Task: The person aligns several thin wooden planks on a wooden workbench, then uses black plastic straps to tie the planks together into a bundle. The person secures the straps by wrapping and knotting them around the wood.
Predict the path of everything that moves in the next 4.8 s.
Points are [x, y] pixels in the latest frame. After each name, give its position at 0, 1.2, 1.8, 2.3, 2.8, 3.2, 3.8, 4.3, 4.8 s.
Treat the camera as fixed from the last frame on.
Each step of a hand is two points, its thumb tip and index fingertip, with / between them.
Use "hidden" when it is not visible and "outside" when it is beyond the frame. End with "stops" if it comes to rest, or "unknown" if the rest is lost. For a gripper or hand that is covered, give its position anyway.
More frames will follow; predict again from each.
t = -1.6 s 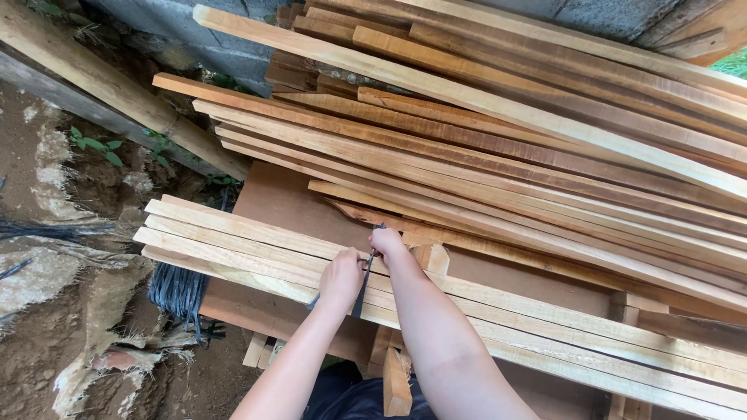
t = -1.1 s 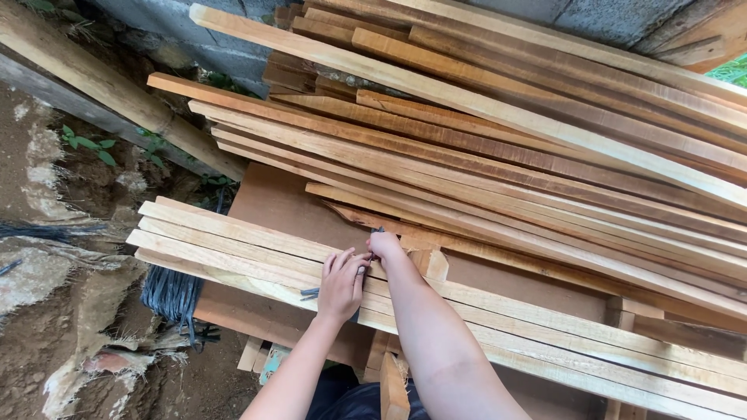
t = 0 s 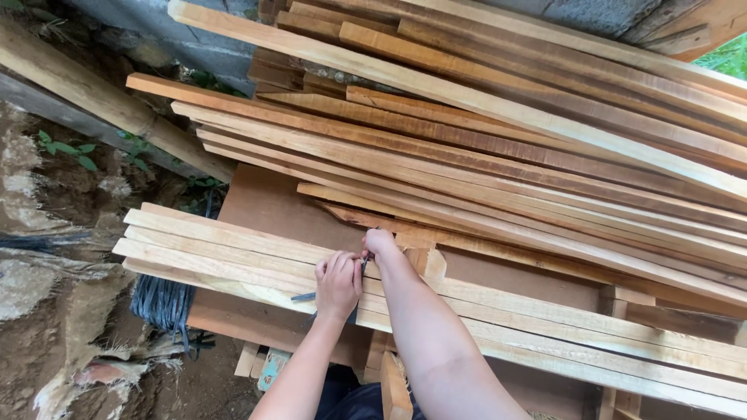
black plastic strap: [363, 264] [365, 269] [366, 268] [368, 268] [365, 273] [363, 280] [371, 289] [376, 274] [372, 278]
left hand: [359, 263]/[358, 258] [365, 257]/[359, 262] [361, 275]/[359, 283] [363, 290]/[364, 305] [360, 292]/[364, 305] [359, 296]/[361, 309] [352, 269]/[348, 268] [363, 261]/[354, 242] [369, 277]/[367, 279]
right hand: [368, 234]/[363, 237] [368, 236]/[364, 240] [368, 239]/[365, 242] [373, 227]/[369, 230] [369, 253]/[368, 257] [368, 251]/[365, 259] [367, 260]/[372, 266] [376, 264]/[371, 270] [375, 261]/[372, 268]

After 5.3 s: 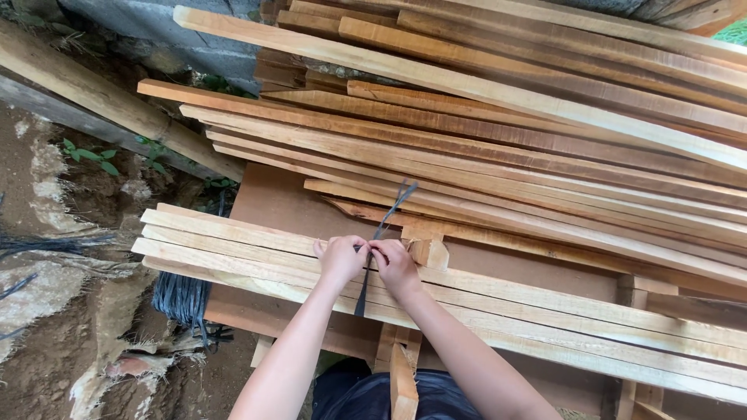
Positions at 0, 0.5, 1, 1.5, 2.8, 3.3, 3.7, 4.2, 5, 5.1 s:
black plastic strap: [370, 250] [373, 249] [375, 253] [373, 254] [372, 255] [375, 245] [377, 243] [378, 259] [357, 269] [357, 269]
left hand: [368, 246]/[366, 248] [370, 248]/[366, 250] [372, 249]/[370, 251] [368, 250]/[367, 250] [366, 238]/[358, 238] [380, 252]/[374, 255] [378, 253]/[373, 258] [332, 304]/[298, 312] [335, 290]/[355, 283] [337, 288]/[358, 281]
right hand: [372, 251]/[371, 244] [377, 250]/[377, 249] [367, 260]/[379, 258] [383, 257]/[384, 258] [371, 240]/[373, 239] [378, 225]/[373, 230] [381, 223]/[376, 227] [365, 262]/[390, 264] [341, 263]/[364, 261] [342, 264]/[366, 260]

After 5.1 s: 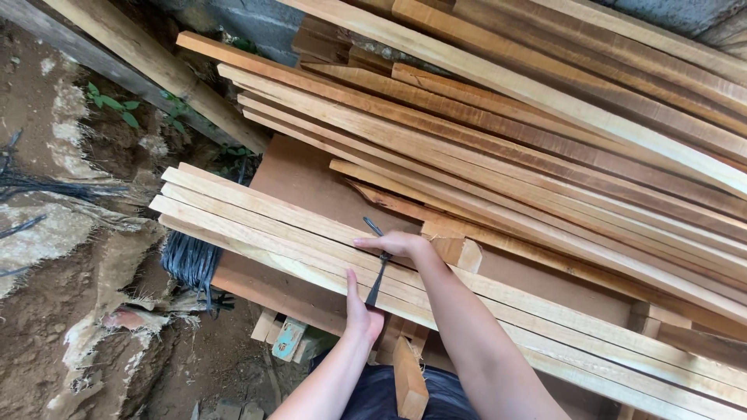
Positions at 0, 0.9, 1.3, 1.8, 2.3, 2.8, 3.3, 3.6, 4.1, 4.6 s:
left hand: [347, 269]/[366, 266] [361, 286]/[346, 261] [354, 302]/[362, 248] [353, 293]/[362, 252] [350, 294]/[347, 249] [346, 272]/[356, 266] [347, 267]/[360, 263] [346, 269]/[361, 268] [357, 282]/[305, 281] [353, 273]/[346, 279]
right hand: [355, 247]/[377, 247] [363, 314]/[384, 243] [362, 280]/[390, 222] [355, 256]/[395, 254] [360, 254]/[387, 247] [354, 253]/[391, 262] [352, 254]/[380, 253] [346, 256]/[379, 245] [356, 299]/[388, 235] [351, 258]/[383, 250]

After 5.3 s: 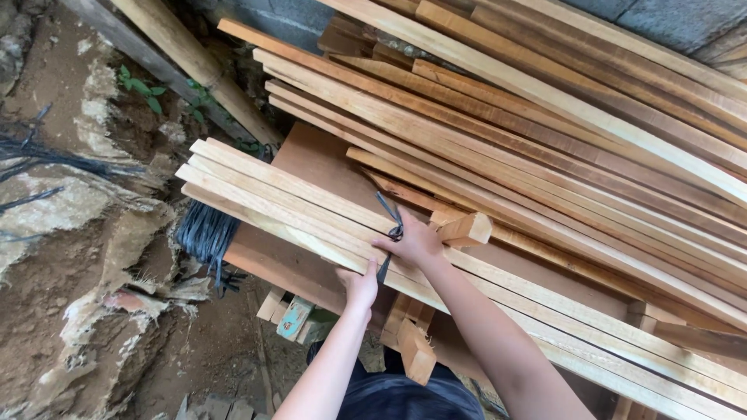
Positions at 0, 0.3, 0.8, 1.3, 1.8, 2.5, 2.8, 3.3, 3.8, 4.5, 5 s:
bundle of pale wooden planks: [509, 312] [512, 307] [509, 315] [509, 315] [509, 315] [509, 315] [509, 315] [509, 315] [488, 306] [487, 301] [499, 303]
black plastic strap: hidden hidden hidden hidden [226, 230] [251, 240] [268, 252] [442, 282] [518, 321] [505, 324] [558, 347]
left hand: [371, 256]/[344, 264] [365, 277]/[346, 248] [258, 261]/[265, 261] [200, 232]/[205, 230] [212, 235]/[212, 227] [214, 233]/[213, 226] [216, 232]/[213, 223] [314, 266]/[317, 271] [416, 298]/[419, 257] [414, 299]/[417, 256] [472, 299]/[459, 260]
right hand: [370, 244]/[401, 205] [378, 249]/[392, 218] [276, 256]/[288, 238] [239, 236]/[242, 234] [226, 227]/[236, 231] [247, 253]/[249, 248] [251, 262]/[279, 264] [444, 295]/[443, 289] [519, 334]/[524, 316] [502, 331]/[523, 308] [559, 352]/[553, 336]

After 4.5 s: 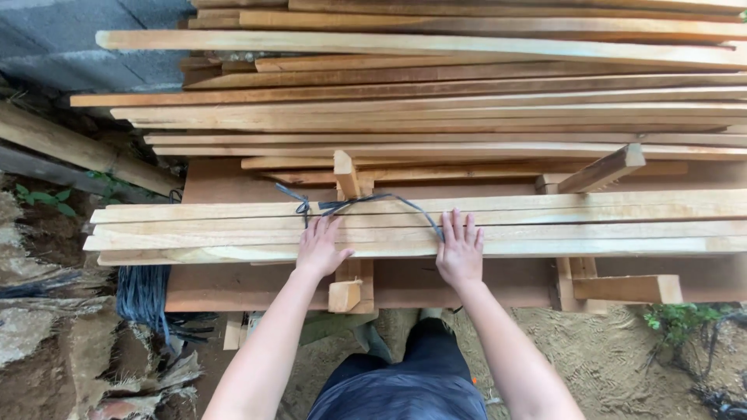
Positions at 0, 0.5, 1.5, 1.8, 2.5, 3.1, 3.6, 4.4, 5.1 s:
bundle of pale wooden planks: [430, 228] [443, 223] [453, 233] [455, 238] [460, 241] [463, 244] [466, 238] [473, 232] [477, 222]
black plastic strap: [440, 234] [486, 228] [520, 210] [568, 241] [587, 266] [575, 271] [573, 269] [571, 268] [571, 255]
left hand: [353, 253]/[338, 216] [399, 228]/[378, 203] [511, 260]/[499, 198] [521, 247]/[496, 196] [549, 217]/[509, 209] [545, 227]/[504, 220] [549, 223]/[507, 218] [545, 260]/[539, 191] [530, 255]/[539, 192]
right hand: [441, 242]/[447, 213] [488, 232]/[479, 222] [528, 216]/[532, 214] [565, 245]/[561, 250] [554, 239]/[532, 252] [553, 243]/[532, 253] [553, 240]/[532, 251] [558, 237]/[534, 245] [559, 222]/[535, 234]

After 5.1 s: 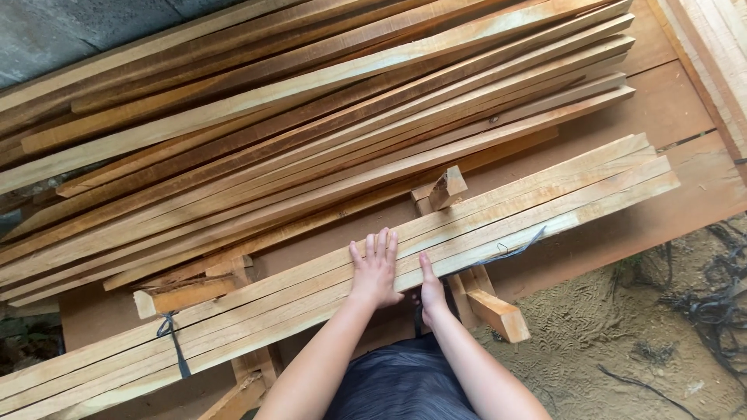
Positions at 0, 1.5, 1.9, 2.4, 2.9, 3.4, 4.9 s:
bundle of pale wooden planks: [341, 280] [328, 291] [332, 286] [344, 290] stops
black plastic strap: [444, 282] [426, 346] [420, 313] [407, 219] [399, 228] [393, 218] [401, 229]
left hand: [401, 299]/[392, 231] [400, 303]/[393, 237] [401, 302]/[392, 235] [398, 244]/[388, 230] [394, 238]/[395, 245] [395, 227]/[395, 228] [391, 220]/[386, 223]
right hand: [422, 255]/[411, 266] [445, 348]/[448, 352] [423, 308]/[421, 312] [412, 288]/[407, 285] [404, 298]/[402, 297] [406, 299]/[402, 305] [400, 239]/[396, 234]

